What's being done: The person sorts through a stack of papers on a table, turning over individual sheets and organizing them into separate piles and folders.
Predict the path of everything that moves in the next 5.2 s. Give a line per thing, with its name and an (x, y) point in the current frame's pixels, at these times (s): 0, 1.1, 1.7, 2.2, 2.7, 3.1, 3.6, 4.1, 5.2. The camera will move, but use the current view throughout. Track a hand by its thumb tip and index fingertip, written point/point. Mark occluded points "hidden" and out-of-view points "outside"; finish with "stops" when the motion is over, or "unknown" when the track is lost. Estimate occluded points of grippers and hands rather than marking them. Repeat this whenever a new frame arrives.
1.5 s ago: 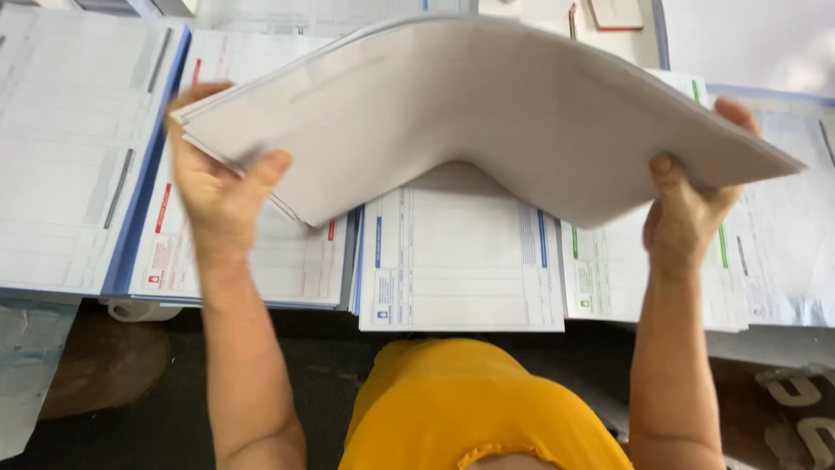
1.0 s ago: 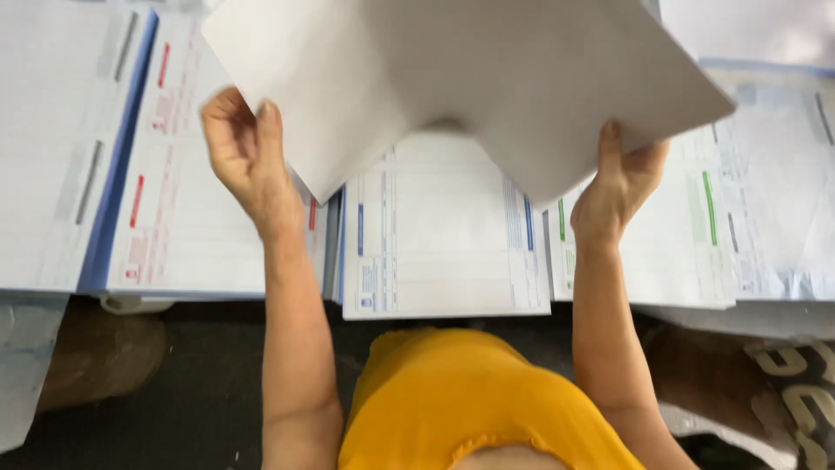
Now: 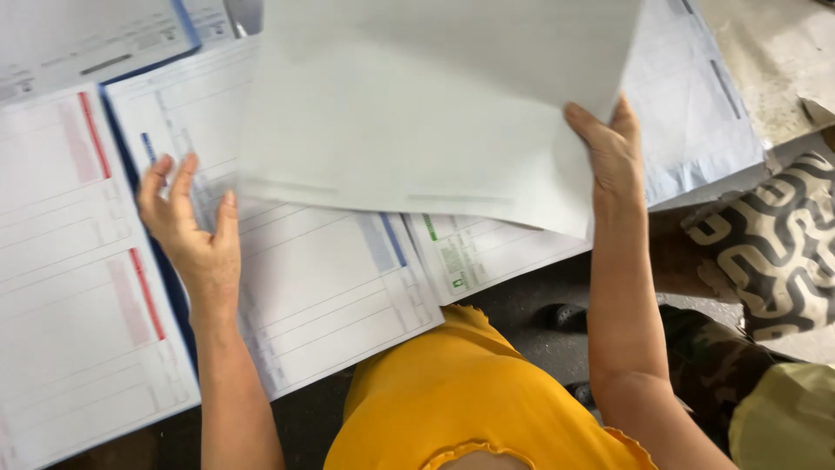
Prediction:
bundle of white form sheets: (437, 98) (650, 86) (582, 106) stops
left hand: (234, 196)/(192, 165) (268, 184)/(251, 160) outside outside (524, 7)/outside (521, 6)/outside (522, 7)/outside (589, 1)/outside (438, 439)/(427, 432)
right hand: (564, 111)/(586, 78) (729, 132)/(797, 112) outside outside outside outside (643, 15)/(620, 25) (689, 38)/(677, 37) (491, 190)/(486, 144)

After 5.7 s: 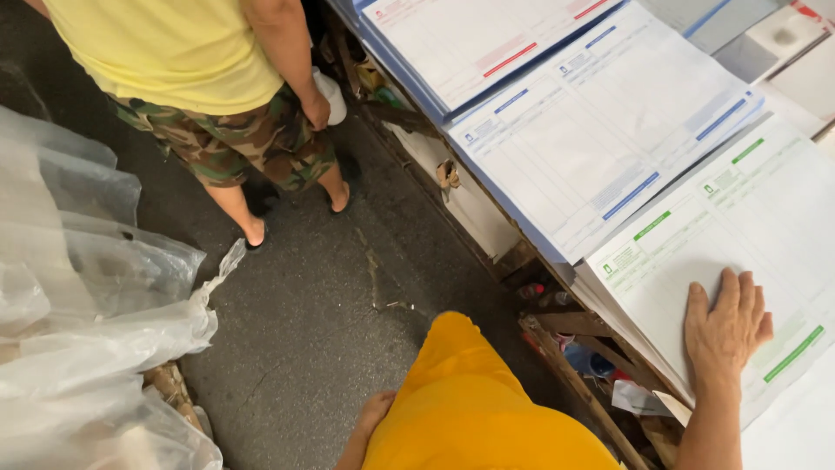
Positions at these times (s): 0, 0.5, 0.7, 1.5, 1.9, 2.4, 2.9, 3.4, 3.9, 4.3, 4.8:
left hand: (397, 398)/(399, 394) (402, 407)/(401, 403) (403, 405)/(403, 400) (402, 388)/(402, 381) (467, 256)/(467, 237) (570, 142)/(560, 130) (572, 147)/(561, 138) (576, 141)/(567, 133) (569, 146)/(548, 124) stops
right hand: (693, 289)/(728, 272) (698, 290)/(732, 274) (697, 291)/(731, 275) (700, 291)/(736, 276) (689, 304)/(729, 287) (716, 332)/(734, 292) (743, 339)/(732, 319) (744, 337)/(728, 323) (737, 340)/(724, 326) (735, 337)/(722, 324) (732, 334)/(718, 322)

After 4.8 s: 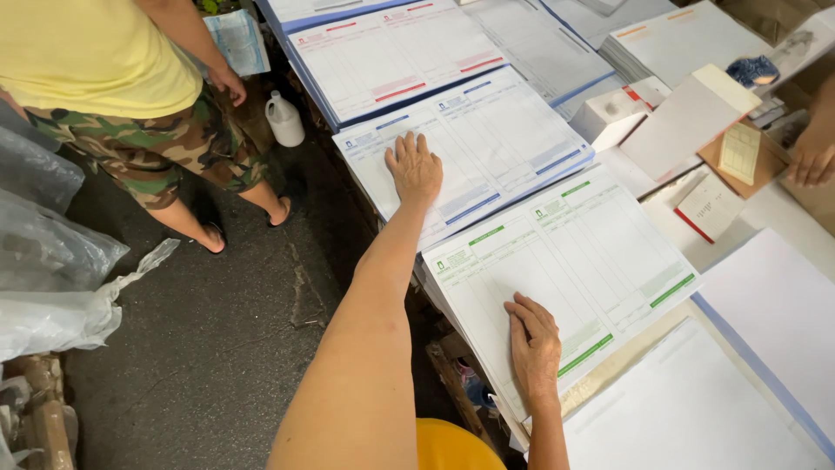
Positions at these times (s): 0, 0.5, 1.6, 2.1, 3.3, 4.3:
left hand: (434, 156)/(421, 135) (435, 152)/(423, 132) (432, 152)/(419, 131) (400, 133)/(400, 129) unknown
right hand: (513, 316)/(507, 307) (513, 316)/(506, 306) (520, 311)/(515, 300) (511, 299)/(515, 285) (365, 50)/(377, 42) outside/(341, 5)

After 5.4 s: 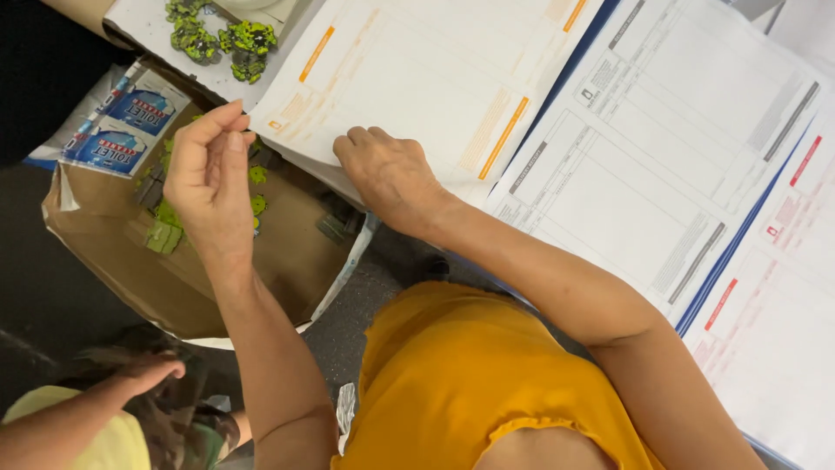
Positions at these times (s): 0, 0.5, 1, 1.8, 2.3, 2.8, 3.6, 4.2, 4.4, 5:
set of forms with orange-printed top sheet: (424, 72) (544, 95) (621, 187) (708, 210) outside outside outside outside outside outside
set of forms with orange-printed top sheet: hidden (393, 103) (425, 92) (464, 74) (587, 121) (659, 203) (708, 197) outside outside outside
left hand: (239, 134)/(231, 109) (366, 214)/(390, 171) (365, 184)/(359, 174) (432, 152)/(443, 121) (567, 236)/(604, 233) (600, 339)/(610, 324) (635, 283)/(677, 258) (815, 441)/(821, 423) outside/(833, 419) (763, 379)/(747, 370)
right hand: (367, 168)/(361, 161) (622, 34)/(606, 45) (582, 323)/(592, 302) (597, 321)/(617, 326) outside (797, 413)/(809, 408) (827, 446)/outside outside outside outside

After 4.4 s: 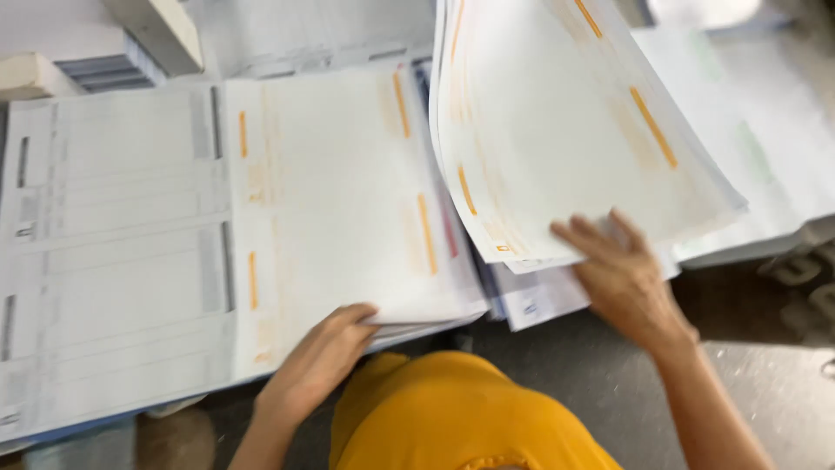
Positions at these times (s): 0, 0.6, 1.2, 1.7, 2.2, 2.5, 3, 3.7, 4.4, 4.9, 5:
set of forms with orange-printed top sheet: (568, 124) (589, 172) (766, 113) (789, 122) (799, 120) (785, 117) outside outside outside outside outside
set of forms with orange-printed top sheet: (339, 209) (348, 223) (507, 174) (563, 181) (566, 167) (610, 137) (685, 140) (689, 179) hidden hidden hidden
left hand: (369, 336)/(368, 330) (337, 330)/(327, 332) (558, 282)/(580, 262) (602, 280)/(590, 282) (577, 259)/(566, 261) (614, 223)/(595, 221) (748, 235)/(746, 229) (737, 217)/(721, 220) (700, 24)/outside outside (742, 2)/outside
right hand: (566, 279)/(569, 256) (597, 283)/(610, 277) (824, 141)/outside (740, 241)/(741, 227) (772, 229)/(762, 222) (764, 226)/(759, 223) outside (792, 148)/(767, 151) outside outside outside

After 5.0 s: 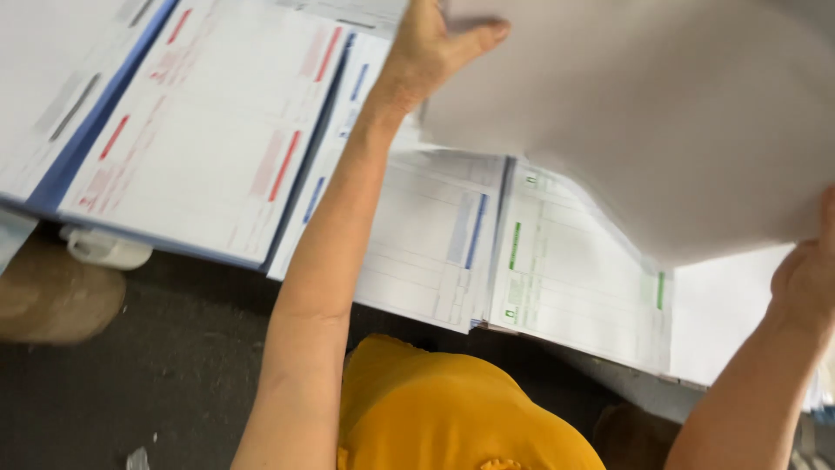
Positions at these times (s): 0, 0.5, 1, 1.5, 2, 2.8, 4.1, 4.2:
set of forms with orange-printed top sheet: (646, 117) (590, 110) (717, 242) (751, 261) (709, 244) hidden hidden hidden
left hand: (501, 25)/(492, 3) (450, 72)/outside (405, 208)/(395, 174) (405, 202)/(394, 170) (344, 190)/(336, 168) (192, 200)/(201, 178) (210, 208)/(215, 192) (209, 207)/(215, 192)
right hand: (818, 189)/(827, 183) (738, 181)/(766, 171) (772, 338)/(803, 331) (759, 326)/(832, 342) (497, 195)/(514, 161) (487, 29)/(494, 5) (489, 16)/(498, 14) (488, 16)/(497, 12)

